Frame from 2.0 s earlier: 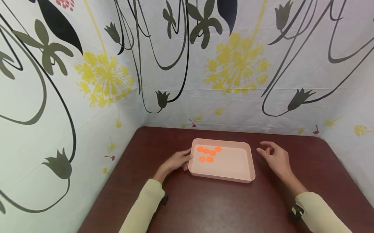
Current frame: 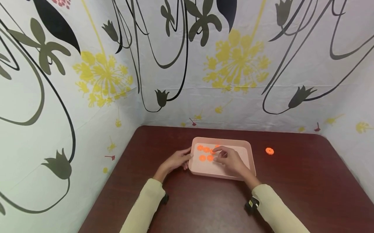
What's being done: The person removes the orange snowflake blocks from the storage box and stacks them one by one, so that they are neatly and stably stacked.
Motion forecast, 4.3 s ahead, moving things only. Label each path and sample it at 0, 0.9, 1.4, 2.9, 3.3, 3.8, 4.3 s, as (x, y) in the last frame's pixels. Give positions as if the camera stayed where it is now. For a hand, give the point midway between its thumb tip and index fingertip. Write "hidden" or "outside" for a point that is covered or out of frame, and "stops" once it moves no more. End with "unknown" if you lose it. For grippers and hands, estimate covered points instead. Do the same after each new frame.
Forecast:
orange snowflake block: (210, 158) (210, 158) (210, 158) (209, 160) (211, 159) (212, 158) (220, 154)

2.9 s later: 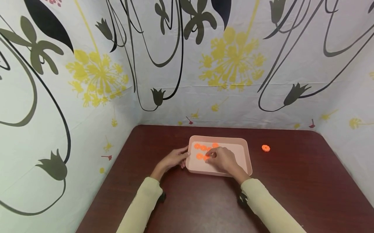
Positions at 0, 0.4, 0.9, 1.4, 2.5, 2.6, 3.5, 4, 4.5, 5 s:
orange snowflake block: (206, 158) (208, 158) (209, 156) (217, 153) (260, 144) (266, 144) (268, 146) (266, 146) stops
right hand: (209, 159) (210, 159) (212, 157) (219, 154) (265, 146) (270, 146) (272, 147) (270, 148) (270, 148) (267, 143)

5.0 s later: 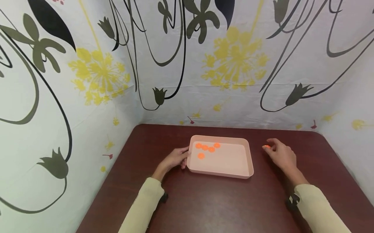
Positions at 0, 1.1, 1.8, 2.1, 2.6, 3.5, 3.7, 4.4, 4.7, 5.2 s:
orange snowflake block: (217, 145) (217, 145) (217, 145) (217, 145) (217, 146) (217, 145) (217, 145) (218, 146) (220, 145) (230, 145)
right hand: (269, 144) (222, 145) (221, 146) (220, 146) (221, 146) (221, 147) (221, 146) (222, 147) (223, 146) (234, 146)

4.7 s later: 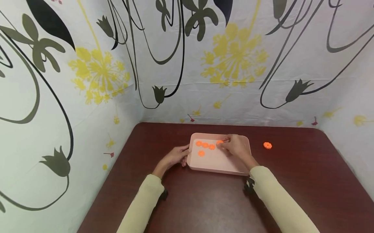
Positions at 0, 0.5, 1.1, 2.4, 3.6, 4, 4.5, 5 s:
orange snowflake block: (220, 142) (229, 142) (251, 146) (267, 144) hidden (268, 145) stops
right hand: (224, 144) (234, 144) (255, 147) (271, 145) (259, 142) (242, 142) (229, 144) (219, 146)

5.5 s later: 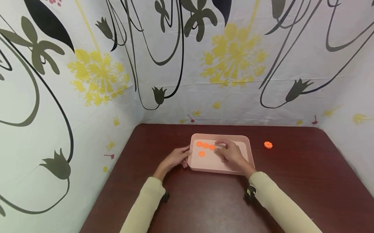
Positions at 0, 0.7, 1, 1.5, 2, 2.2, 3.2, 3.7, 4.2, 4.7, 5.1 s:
orange snowflake block: (212, 148) (211, 147) (212, 147) (211, 147) (212, 148) (211, 148) (212, 148) (212, 150) (212, 151) (214, 150) (225, 146)
right hand: (219, 146) (215, 148) (215, 148) (214, 149) (215, 149) (214, 150) (215, 151) (216, 151) (217, 154) (218, 152) (228, 147)

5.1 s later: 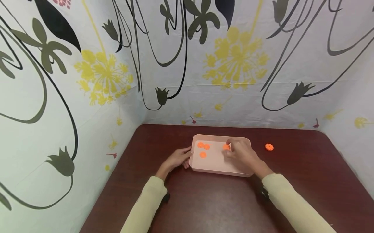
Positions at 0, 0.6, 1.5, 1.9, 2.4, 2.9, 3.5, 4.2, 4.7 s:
orange snowflake block: (226, 147) (242, 147) (262, 146) (268, 145) stops
right hand: (229, 148) (246, 149) (267, 148) (273, 147) (273, 148) (274, 148) (265, 146) (236, 146) (218, 149)

